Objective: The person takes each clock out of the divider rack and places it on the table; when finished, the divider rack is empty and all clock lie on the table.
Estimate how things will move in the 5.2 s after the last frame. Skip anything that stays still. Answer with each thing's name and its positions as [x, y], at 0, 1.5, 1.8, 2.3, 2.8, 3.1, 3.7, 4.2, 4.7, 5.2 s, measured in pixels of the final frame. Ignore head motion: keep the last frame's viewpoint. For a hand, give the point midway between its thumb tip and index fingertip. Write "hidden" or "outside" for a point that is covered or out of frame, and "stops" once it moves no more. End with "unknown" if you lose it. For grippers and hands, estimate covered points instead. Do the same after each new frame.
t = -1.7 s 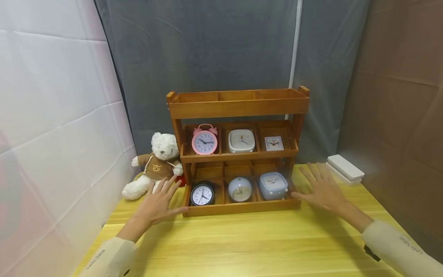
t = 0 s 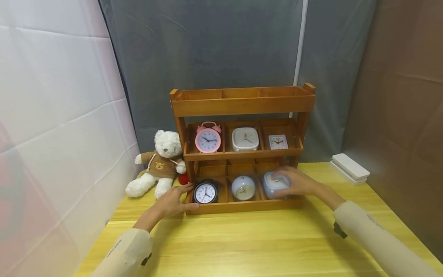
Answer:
light blue rounded square clock: [276, 185] [295, 179] [308, 177] [315, 178] [309, 175] [308, 172] stops
right hand: [264, 186] [281, 178] [294, 176] [300, 176] [295, 173] [293, 170] [293, 168] [294, 168] [288, 175] [285, 177]

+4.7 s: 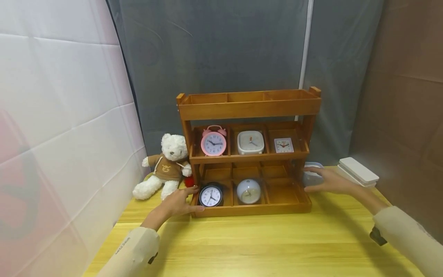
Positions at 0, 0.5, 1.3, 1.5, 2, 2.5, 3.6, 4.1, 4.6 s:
pale blue round clock: [248, 192] [248, 192] [248, 192] [248, 192] [248, 192] [248, 191] [252, 188] [257, 182] [269, 180]
right hand: [293, 179] [291, 180] [267, 181] [258, 181] [243, 184] [238, 187] [242, 186] [248, 179] [259, 177]

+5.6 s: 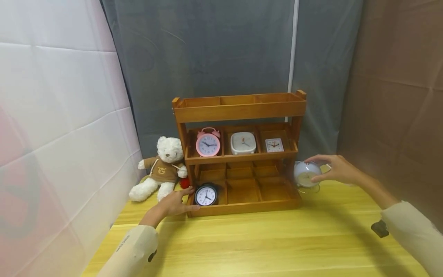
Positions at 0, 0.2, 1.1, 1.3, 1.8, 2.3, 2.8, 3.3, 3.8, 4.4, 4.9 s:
pale blue round clock: [308, 175] [315, 177] [323, 189] [323, 188] [324, 183] [326, 176] stops
right hand: [297, 171] [304, 174] [313, 185] [315, 184] [318, 179] [319, 171] [319, 170] [317, 173] [299, 176] [259, 179] [229, 180]

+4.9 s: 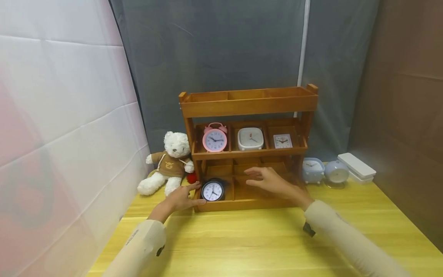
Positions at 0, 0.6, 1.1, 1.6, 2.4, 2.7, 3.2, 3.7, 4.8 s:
black twin-bell alarm clock: [213, 190] [213, 190] [213, 190] [212, 191] [220, 185] [230, 184] [261, 182] [301, 180] [318, 187]
right hand: [236, 177] [213, 181] [206, 189] [204, 187] [211, 180] [222, 179] [253, 178] [294, 176] [312, 184]

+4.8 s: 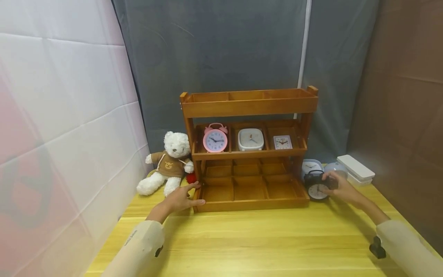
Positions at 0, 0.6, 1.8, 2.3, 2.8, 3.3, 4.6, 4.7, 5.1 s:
small white square clock: [282, 142] [282, 142] [282, 142] [282, 142] [282, 142] [282, 142] [289, 136] [292, 136] [312, 142]
right hand: [311, 185] [310, 184] [316, 184] [311, 163] [287, 141] [272, 137] [282, 133] [285, 133] [305, 141]

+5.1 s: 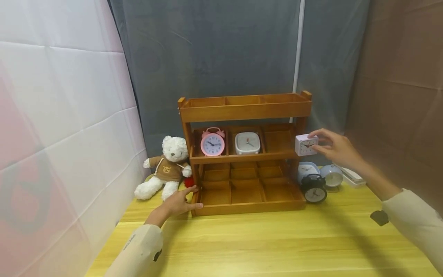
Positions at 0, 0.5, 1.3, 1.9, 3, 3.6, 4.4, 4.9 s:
small white square clock: [307, 145] [333, 162] [339, 192] [336, 194] [338, 190] stops
right hand: [300, 143] [327, 161] [331, 190] [328, 191] [289, 155] [251, 137] [241, 139] [242, 139]

